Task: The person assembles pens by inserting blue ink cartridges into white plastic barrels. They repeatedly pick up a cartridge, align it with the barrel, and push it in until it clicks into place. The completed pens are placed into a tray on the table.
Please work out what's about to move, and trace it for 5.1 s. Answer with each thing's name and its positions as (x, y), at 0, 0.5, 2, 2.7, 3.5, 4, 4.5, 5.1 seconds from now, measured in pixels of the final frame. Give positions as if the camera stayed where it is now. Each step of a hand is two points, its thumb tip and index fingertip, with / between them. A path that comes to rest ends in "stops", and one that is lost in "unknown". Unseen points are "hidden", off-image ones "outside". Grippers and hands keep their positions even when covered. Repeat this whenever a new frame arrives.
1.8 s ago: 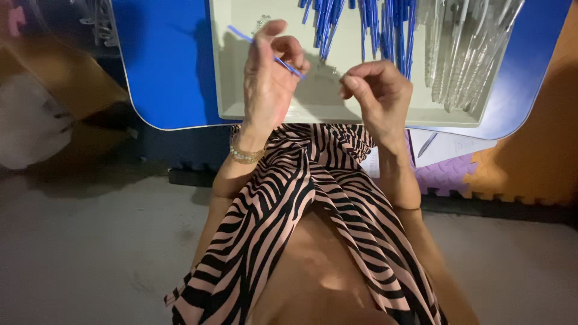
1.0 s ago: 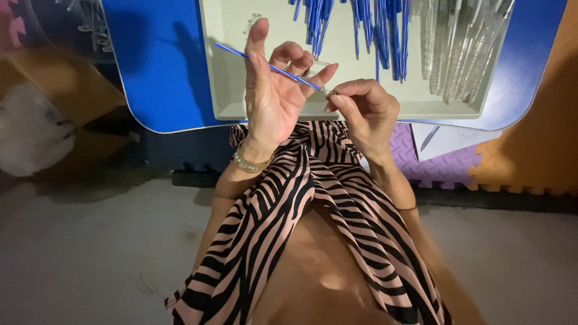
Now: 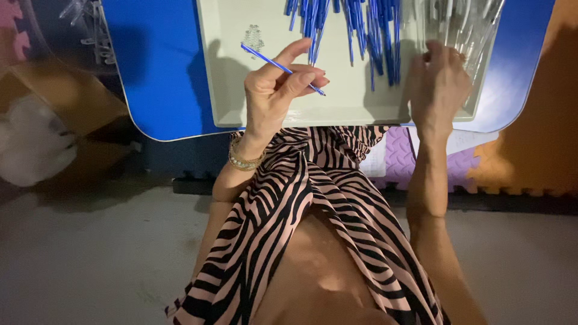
clear pen barrel with white clip: (432, 61) (358, 104) (330, 101) (310, 95) (308, 97) (315, 91) (320, 80) (330, 85)
blue pen plunger: hidden hidden hidden hidden (378, 54) (368, 62) (375, 53) (397, 38)
left hand: (311, 79)/(307, 44) (309, 71)/(307, 35) (340, 113)/(335, 60) (322, 92)/(329, 59) (321, 88)/(332, 61) (340, 93)/(343, 65) (349, 78)/(352, 55) (348, 87)/(366, 48)
right hand: (424, 57)/(426, 49) (360, 111)/(360, 100) (332, 109)/(333, 98) (372, 70)/(382, 67) (390, 69)/(390, 52) (361, 65)/(373, 56) (372, 54)/(390, 33) (396, 37)/(426, 5)

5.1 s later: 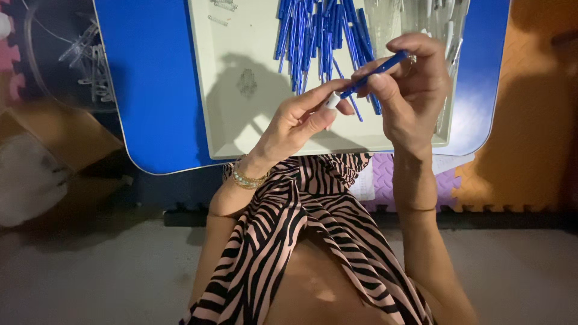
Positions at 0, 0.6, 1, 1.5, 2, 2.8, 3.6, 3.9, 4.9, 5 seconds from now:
clear pen barrel with white clip: (318, 115) (308, 117) (308, 116) (308, 119) (301, 116) (309, 123) (304, 124) (299, 124) (311, 124) (314, 124)
blue pen plunger: (373, 75) (356, 74) (350, 78) (347, 81) (346, 79) (358, 92) (357, 91) (349, 92) (330, 107) (333, 109)
left hand: (334, 116)/(348, 83) (321, 118)/(333, 83) (316, 115)/(331, 83) (315, 115)/(330, 93) (320, 122)/(321, 90) (325, 127)/(330, 100) (319, 128)/(320, 102) (314, 128)/(315, 104) (323, 129)/(325, 104) (326, 131)/(329, 104)
right hand: (372, 74)/(394, 48) (361, 72)/(373, 49) (352, 77)/(362, 55) (343, 80)/(354, 60) (343, 80)/(354, 61) (355, 87)/(371, 76) (364, 86)/(371, 70) (357, 90)/(358, 71) (343, 111)/(335, 100) (345, 105)/(338, 99)

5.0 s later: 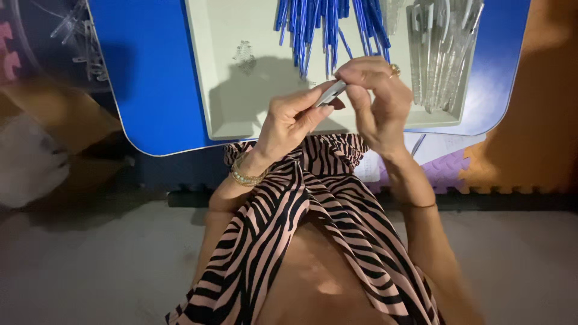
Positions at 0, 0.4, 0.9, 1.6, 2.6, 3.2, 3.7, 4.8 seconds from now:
clear pen barrel with white clip: (317, 104) (317, 110) (309, 114) hidden hidden hidden hidden hidden
thin blue ink cartridge: hidden hidden (341, 38) (342, 43) (306, 122) (236, 65) (246, 63) (258, 66)
left hand: (329, 111)/(333, 81) (323, 111)/(338, 90) (314, 111)/(329, 97) (52, 46)/(65, 61) (298, 126)/(301, 123) (248, 69)/(250, 65) (257, 68)/(260, 63) (268, 72)/(271, 66)
right hand: (351, 83)/(343, 76) (347, 87)/(354, 86) (336, 96)/(334, 82) (352, 72)/(361, 60) (313, 124)/(315, 122) (313, 83)/(319, 78) (308, 93)/(313, 92) (375, 39)/(388, 40)

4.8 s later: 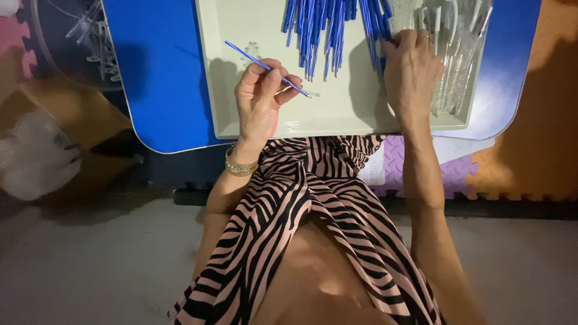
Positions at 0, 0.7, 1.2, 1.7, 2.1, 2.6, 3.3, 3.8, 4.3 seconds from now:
thin blue ink cartridge: (267, 69) (272, 69) (270, 57) (274, 58) (287, 64) hidden hidden hidden hidden
small metal spring: (306, 95) (309, 96) (310, 86) (315, 86) hidden hidden hidden hidden hidden
clear pen barrel with white clip: hidden (424, 54) (379, 91) (355, 104) (329, 103) (312, 95) (310, 101) (313, 106) (313, 107)
blue pen plunger: hidden (353, 68) (353, 68) (353, 68) (353, 68) (353, 68) (365, 64) (381, 49) (361, 65)
left hand: (277, 74)/(281, 68) (283, 73)/(285, 68) (281, 63)/(284, 58) (287, 65)/(290, 58) (301, 75)/(306, 65) (312, 92)/(313, 68) (315, 95)/(323, 70) (328, 110)/(331, 80) (327, 108)/(333, 79)
right hand: (383, 43)/(397, 44) (400, 55)/(429, 39) (376, 90)/(376, 77) (346, 106)/(345, 92) (325, 106)/(326, 93) (348, 87)/(349, 75) (351, 72)/(366, 36) (370, 55)/(367, 47) (364, 60)/(376, 39)

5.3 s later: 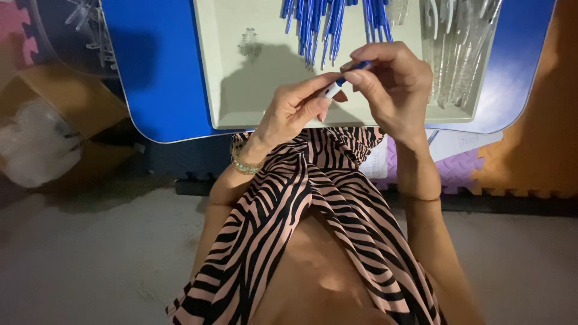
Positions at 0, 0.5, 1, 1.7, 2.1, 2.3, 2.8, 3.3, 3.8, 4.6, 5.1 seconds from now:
clear pen barrel with white clip: (316, 104) (313, 100) (313, 107) (312, 101) (315, 97) (309, 99) (304, 109) (276, 102) hidden hidden hidden
blue pen plunger: (353, 72) (330, 83) (335, 89) (333, 81) (335, 82) (329, 80) (320, 89) (287, 79) hidden hidden hidden
thin blue ink cartridge: hidden hidden hidden hidden hidden hidden hidden hidden hidden (381, 39) (396, 50)
left hand: (327, 103)/(338, 74) (321, 94)/(326, 77) (328, 106)/(343, 81) (326, 100)/(336, 71) (329, 99)/(335, 70) (315, 92)/(329, 71) (312, 97)/(329, 89) (270, 89)/(291, 84) (123, 59)/(127, 52) (299, 88)/(302, 73) (310, 95)/(313, 82)
right hand: (349, 72)/(355, 57) (335, 90)/(331, 60) (344, 78)/(344, 74) (348, 70)/(343, 65) (346, 75)/(351, 70) (342, 73)/(343, 63) (331, 83)/(331, 74) (353, 75)/(348, 58) (396, 60)/(400, 51) (383, 74)/(394, 62) (396, 73)/(403, 77)

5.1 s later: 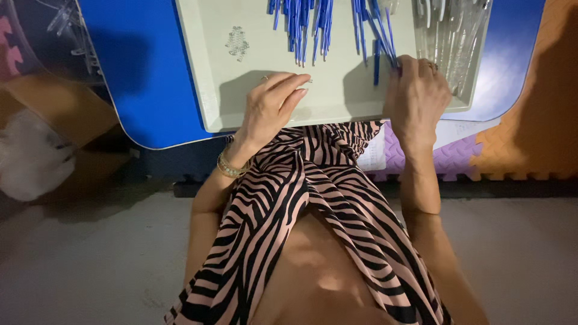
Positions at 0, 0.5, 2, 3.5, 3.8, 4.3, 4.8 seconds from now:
thin blue ink cartridge: (391, 39) (270, 78) (249, 71) (227, 38) (235, 46) (288, 84) (285, 86)
small metal spring: (305, 81) hidden (306, 91) (279, 57) (282, 67) hidden hidden
clear pen barrel with white clip: hidden hidden hidden (345, 75) (332, 82) (288, 83) (281, 81)
left hand: (305, 90)/(307, 76) (268, 78)/(274, 70) (245, 72)/(248, 55) (220, 38)/(218, 11) (234, 46)/(233, 19) (278, 79)/(269, 49) (273, 72)/(270, 46)
right hand: (392, 63)/(399, 66) (315, 92)/(316, 78) (307, 94)/(312, 90) (343, 82)/(335, 61) (330, 90)/(324, 67) (294, 94)/(293, 80) (334, 1)/outside

